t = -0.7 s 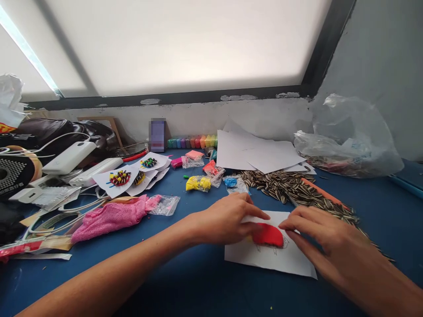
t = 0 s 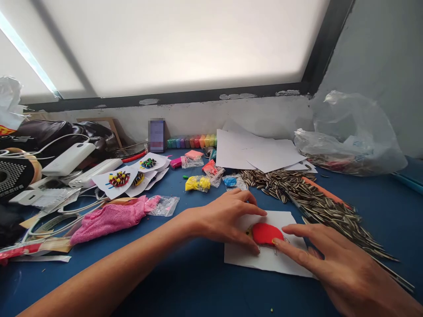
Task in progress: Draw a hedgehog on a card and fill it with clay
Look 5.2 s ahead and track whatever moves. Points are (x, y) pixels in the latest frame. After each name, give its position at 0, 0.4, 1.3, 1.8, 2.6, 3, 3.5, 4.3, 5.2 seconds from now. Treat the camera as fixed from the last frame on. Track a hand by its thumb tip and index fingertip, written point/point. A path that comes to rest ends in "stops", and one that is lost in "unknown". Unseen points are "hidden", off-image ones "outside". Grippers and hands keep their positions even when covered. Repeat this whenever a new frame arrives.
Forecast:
left hand: (264, 256)/(269, 222) (264, 258)/(271, 226) (261, 259)/(273, 227) (262, 257)/(270, 230) (263, 258)/(276, 233) (261, 260)/(275, 233) (263, 258)/(277, 228) (257, 263)/(269, 220) (259, 259)/(268, 219)
right hand: (317, 253)/(274, 243) (319, 256)/(273, 245) (276, 277)/(255, 241) (269, 276)/(252, 242) (304, 262)/(278, 248) (309, 267)/(285, 237) (308, 263)/(284, 231) (271, 247)/(256, 225) (274, 256)/(256, 237)

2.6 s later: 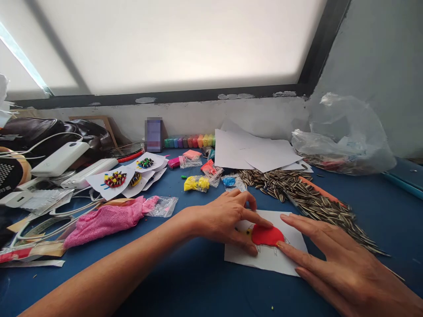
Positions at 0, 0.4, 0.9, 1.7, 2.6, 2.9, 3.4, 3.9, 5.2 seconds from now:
flat red clay piece: (268, 236) (268, 237) (269, 236) (267, 235) (269, 232) (269, 232) (267, 230) (269, 233) (265, 227)
white card with hedgehog drawing: (266, 242) (267, 243) (268, 242) (267, 241) (266, 239) (266, 239) (266, 238) (267, 239) (264, 233)
left hand: (263, 257)/(275, 231) (261, 259)/(274, 231) (264, 257)/(276, 227) (258, 262)/(268, 218) (259, 258)/(267, 218) (258, 259)/(269, 220) (257, 258)/(274, 223) (257, 258)/(272, 224) (239, 207)/(244, 211)
right hand: (303, 260)/(278, 246) (308, 264)/(284, 235) (306, 260)/(283, 229) (270, 245)/(255, 224) (274, 254)/(256, 236) (273, 256)/(255, 236) (284, 254)/(265, 238) (284, 259)/(262, 240) (291, 226)/(296, 238)

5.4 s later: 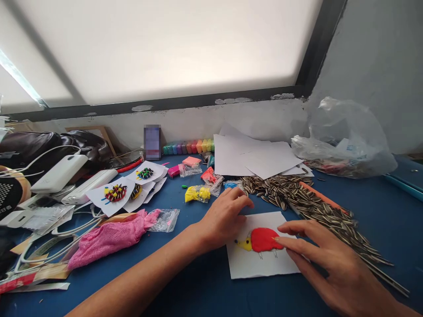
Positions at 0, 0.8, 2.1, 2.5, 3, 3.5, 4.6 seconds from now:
left hand: (243, 217)/(253, 214) (267, 275)/(269, 234) (271, 275)/(274, 228) (270, 276)/(276, 234) (268, 275)/(272, 223) (263, 268)/(271, 234) (255, 262)/(268, 225)
right hand: (292, 248)/(275, 239) (296, 257)/(266, 240) (296, 256)/(272, 242) (277, 236)/(282, 240) (298, 208)/(290, 196) (266, 243)/(260, 209) (272, 261)/(253, 249)

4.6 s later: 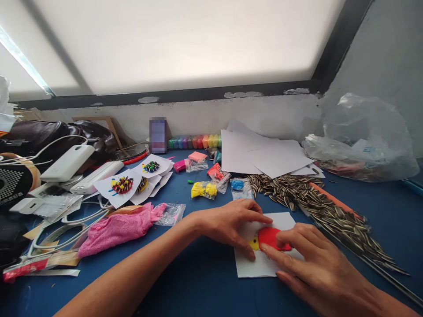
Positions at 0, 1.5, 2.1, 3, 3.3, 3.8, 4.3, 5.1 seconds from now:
left hand: (263, 263)/(276, 225) (265, 268)/(278, 219) (266, 269)/(278, 219) (274, 264)/(279, 225) (271, 271)/(280, 227) (268, 267)/(281, 235) (267, 267)/(277, 223) (219, 175)/(221, 170)
right hand: (280, 262)/(261, 249) (283, 248)/(270, 229) (287, 249)/(275, 230) (286, 248)/(271, 229) (289, 246)/(275, 228) (299, 245)/(283, 231) (288, 260)/(272, 233) (287, 258)/(272, 229)

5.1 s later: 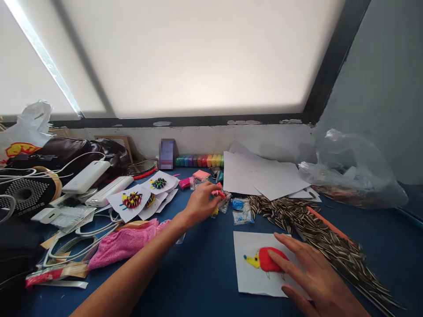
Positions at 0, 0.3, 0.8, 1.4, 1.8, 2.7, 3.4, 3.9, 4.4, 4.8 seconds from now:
small bag of red clay: (218, 192) (219, 190) (219, 177) (224, 185) (263, 215) (272, 226) (267, 227) stops
left hand: (220, 195)/(222, 190) (217, 199)/(218, 197) (211, 172)/(210, 177) (224, 182)/(227, 188) (267, 205)/(274, 196) (276, 224)/(272, 233) (274, 219)/(269, 228) (275, 229)/(268, 235) stops
right hand: (283, 282)/(268, 251) (282, 283)/(268, 255) (287, 259)/(274, 235) (276, 223)/(269, 212) (271, 219)/(261, 209) (293, 215)/(288, 233) (282, 221)/(278, 229) (284, 224)/(281, 245) (278, 231)/(275, 241) (278, 232)/(269, 242)

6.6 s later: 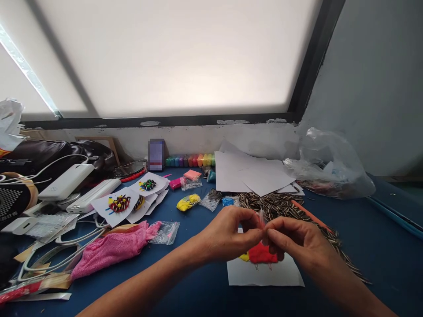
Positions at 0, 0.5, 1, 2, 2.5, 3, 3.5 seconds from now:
left hand: (268, 233)/(264, 243) (265, 235)/(262, 244) (258, 227)/(262, 241) (251, 201)/(245, 192) (262, 221)/(258, 222) (269, 228)/(254, 225) (269, 229)/(254, 224)
right hand: (264, 229)/(264, 242) (262, 230)/(263, 240) (262, 229)/(265, 243) (268, 227)/(258, 214) (261, 229)/(253, 221) (264, 233)/(256, 235) (265, 234)/(258, 238)

